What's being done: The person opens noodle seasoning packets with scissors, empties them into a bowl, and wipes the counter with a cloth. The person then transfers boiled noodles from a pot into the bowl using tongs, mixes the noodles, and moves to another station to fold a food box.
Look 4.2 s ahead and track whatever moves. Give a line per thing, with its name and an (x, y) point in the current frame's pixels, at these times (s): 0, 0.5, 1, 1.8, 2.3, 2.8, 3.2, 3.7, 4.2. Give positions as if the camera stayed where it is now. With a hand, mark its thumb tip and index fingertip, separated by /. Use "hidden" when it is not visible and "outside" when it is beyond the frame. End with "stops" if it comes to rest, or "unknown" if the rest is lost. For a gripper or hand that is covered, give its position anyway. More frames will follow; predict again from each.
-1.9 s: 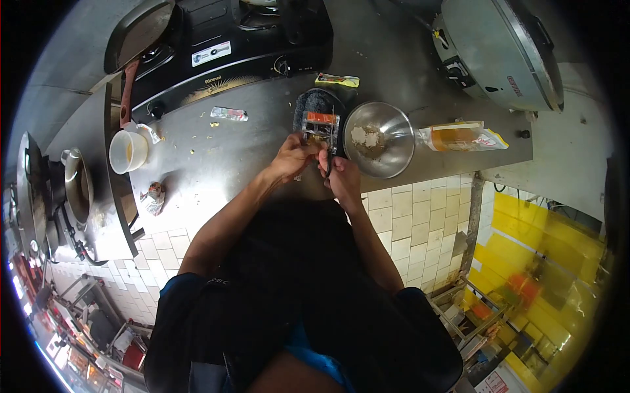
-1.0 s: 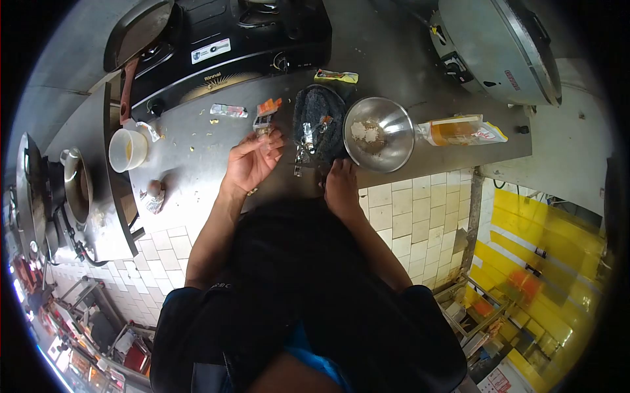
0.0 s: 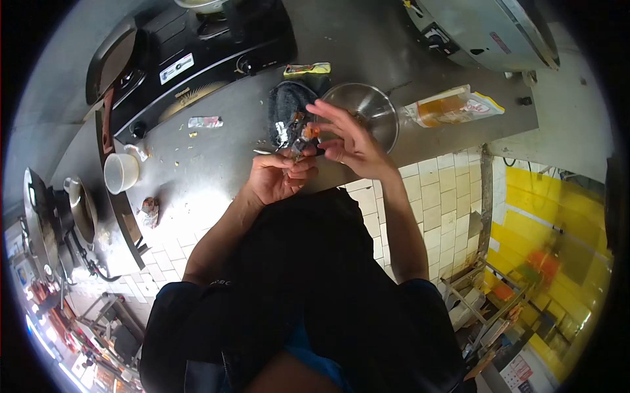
orange and black sauce sachet: (305, 139) (351, 135) (357, 130) (358, 126) (354, 124) (354, 126) (354, 125) (318, 103) (223, 136)
red and yellow instant noodle wrapper: (150, 211) (150, 211) (150, 211) (150, 211) (155, 204) (185, 144) (214, 140) (207, 143) (222, 146)
left hand: (286, 156)/(302, 149) (338, 129)/(359, 143) (354, 147)/(353, 132) (216, 175)/(213, 157) (156, 206)/(146, 195) (195, 145)/(182, 132) (234, 145)/(208, 122) (197, 148)/(193, 136) (213, 142)/(215, 134)
right hand: (323, 139)/(319, 109) (362, 137)/(358, 128) (361, 123)/(358, 125) (367, 133)/(367, 123) (359, 126)/(360, 123) (356, 124)/(367, 132) (354, 124)/(367, 135) (318, 115)/(322, 104) (236, 137)/(231, 130)

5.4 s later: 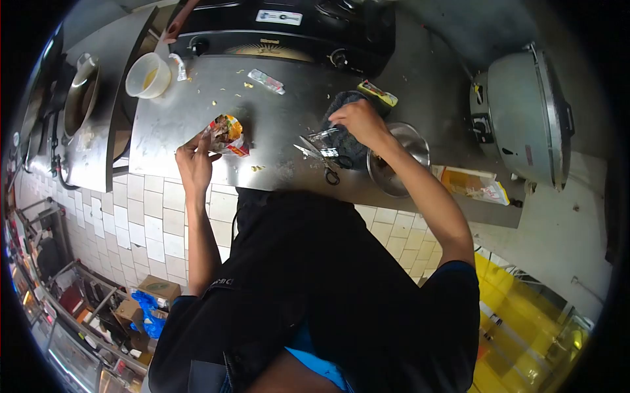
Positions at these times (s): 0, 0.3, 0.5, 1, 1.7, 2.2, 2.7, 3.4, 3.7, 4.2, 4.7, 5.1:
black-handled scissors: (323, 161) (323, 161) (323, 161) (323, 161) (323, 161) (323, 161) (323, 161) (323, 161) (323, 161) (312, 166) (411, 95) (417, 99)
red and yellow instant noodle wrapper: (226, 136) (202, 139) (196, 134) (177, 128) (180, 113) (204, 121) (207, 122) (194, 117) (200, 118) (212, 119) (201, 129) (197, 125)
white and silver seasoning sachet: (266, 82) (266, 82) (266, 82) (230, 78) (208, 107) hidden hidden hidden hidden hidden hidden hidden
yellow seasoning sachet: (378, 93) (378, 93) (378, 93) (378, 93) (378, 93) (378, 93) (378, 93) (378, 93) (378, 93) (378, 93) (378, 93) (367, 85)
crumpled silver foil sachet: (323, 134) (315, 140) (299, 115) (230, 92) hidden hidden hidden hidden hidden hidden hidden (239, 95)
left hand: (207, 129)/(213, 125) (192, 129)/(198, 124) (191, 127)/(197, 120) (183, 122)/(189, 115) (196, 125)/(200, 110) (204, 123)/(205, 113) (202, 121)/(204, 112) (216, 125)/(218, 120) (201, 117)/(203, 115) (199, 116)/(200, 114) (188, 127)/(187, 127) (193, 125)/(194, 123)
right hand: (338, 117)/(333, 116) (328, 128)/(318, 125) (309, 108)/(306, 103) (234, 93)/(237, 90) (215, 123)/(216, 120) (320, 156)/(318, 140) (335, 150)/(335, 145) (228, 114)/(234, 107) (294, 151)/(310, 125) (320, 173)/(328, 160) (411, 96)/(414, 97) (368, 91)/(374, 88)

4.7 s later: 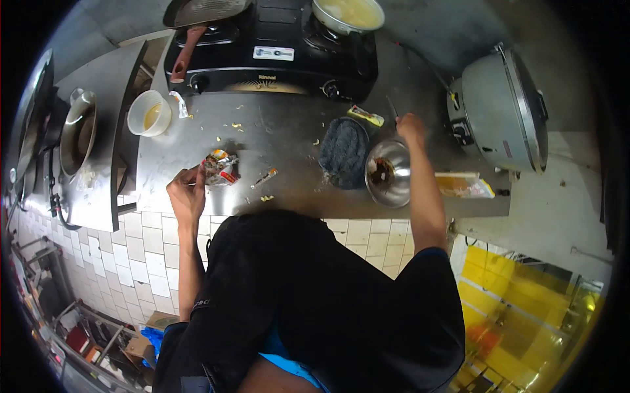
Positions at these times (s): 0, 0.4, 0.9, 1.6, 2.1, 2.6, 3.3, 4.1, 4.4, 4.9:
red and yellow instant noodle wrapper: (220, 167) (222, 164) (216, 151) (240, 165) (212, 186) (227, 242) (221, 295) (215, 304) (212, 298) (149, 239)
dark grey cloth: (344, 152) (344, 152) (344, 152) (340, 147) (338, 159) (275, 176) (224, 147) (224, 191) (226, 202) (194, 178)
crumpled silver foil sachet: hidden (242, 131) (242, 131) (242, 131) (242, 131) (242, 131) (207, 147) hidden hidden hidden
left hand: (201, 164)/(200, 164) (206, 162)/(206, 160) (224, 156)/(224, 152) (225, 162)/(228, 152) (191, 188)/(197, 177) (207, 244)/(208, 237) (207, 302)/(204, 296) (200, 309)/(198, 303) (195, 301)/(193, 295) (137, 241)/(137, 234)
right hand: (395, 114)/(397, 115) (357, 115)/(362, 111) (228, 147)/(233, 140) (326, 136)/(350, 119) (329, 146)/(348, 133) (263, 181)/(263, 159) (217, 151)/(209, 138) (225, 206)/(214, 193) (226, 203)/(217, 186) (191, 188)/(182, 180)

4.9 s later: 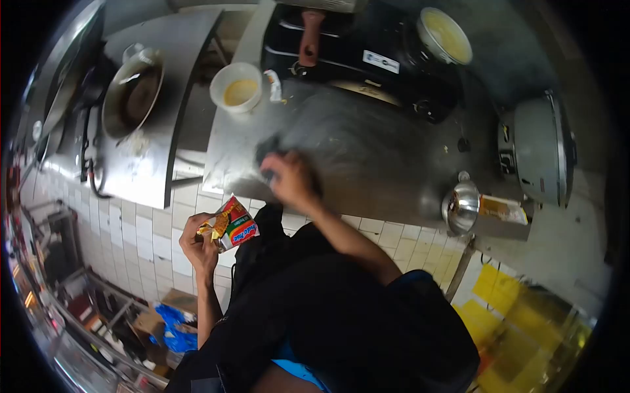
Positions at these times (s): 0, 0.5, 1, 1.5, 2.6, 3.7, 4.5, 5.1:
red and yellow instant noodle wrapper: (231, 225) (269, 200) (275, 190) (275, 163) (464, 101) hidden hidden hidden
dark grey cloth: (281, 165) (405, 183) (297, 155) (404, 173) (404, 173) hidden hidden hidden
left hand: (211, 225)/(213, 217) (246, 188)/(250, 181) (249, 173)/(257, 165) (261, 154)/(262, 152) (460, 120)/(451, 109) (187, 267)/(186, 260) (194, 309)/(199, 310) (80, 288)/(82, 288)
right hand: (279, 176)/(272, 165) (401, 179)/(409, 166) (306, 170)/(301, 156) (393, 193)/(410, 190) (438, 243)/(435, 241) (227, 224)/(235, 222) (88, 232)/(91, 218) (87, 227)/(90, 220)

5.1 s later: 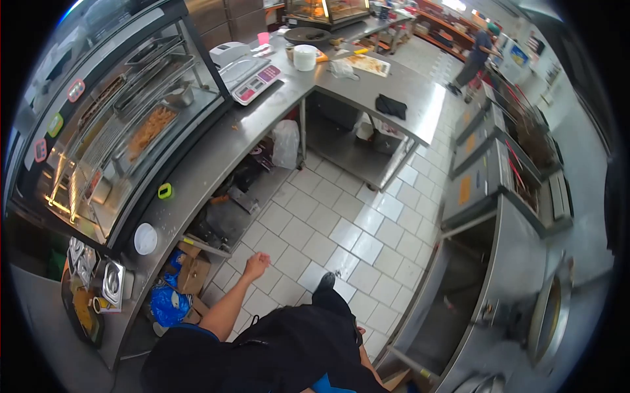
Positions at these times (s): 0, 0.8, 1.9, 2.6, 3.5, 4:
left hand: (268, 259)/(268, 260) (276, 174)/(273, 179) (294, 83)/(293, 82) (352, 81)/(358, 88) (442, 111)/(442, 118) (448, 86)/(449, 88)
right hand: (346, 325)/(352, 329) (344, 149)/(348, 151) (320, 46)/(320, 47) (381, 57)/(381, 58) (480, 134)/(478, 136) (466, 114)/(463, 117)

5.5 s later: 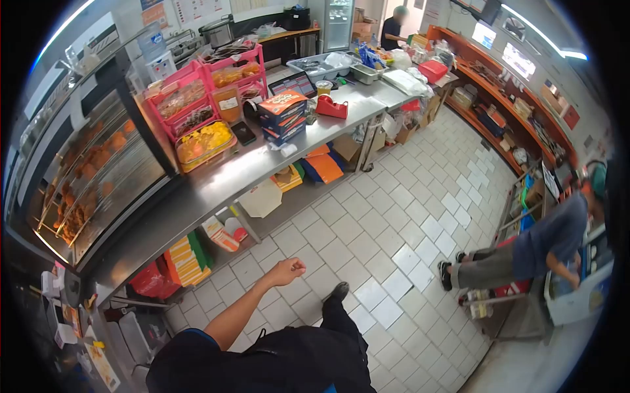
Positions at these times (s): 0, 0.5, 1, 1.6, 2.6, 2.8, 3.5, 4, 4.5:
left hand: (301, 269)/(300, 266) (300, 298)/(297, 303) (397, 133)/(397, 138) (411, 127)/(412, 129) (265, 300)/(271, 293) outside outside outside outside
right hand: (355, 369)/(354, 373) (427, 196)/(425, 197) (422, 195)/(424, 199) (367, 128)/(370, 131) (222, 329)/(223, 328) (203, 385)/(203, 385) (100, 375)/(98, 372) (92, 369)/(87, 361) (94, 376)/(92, 368)

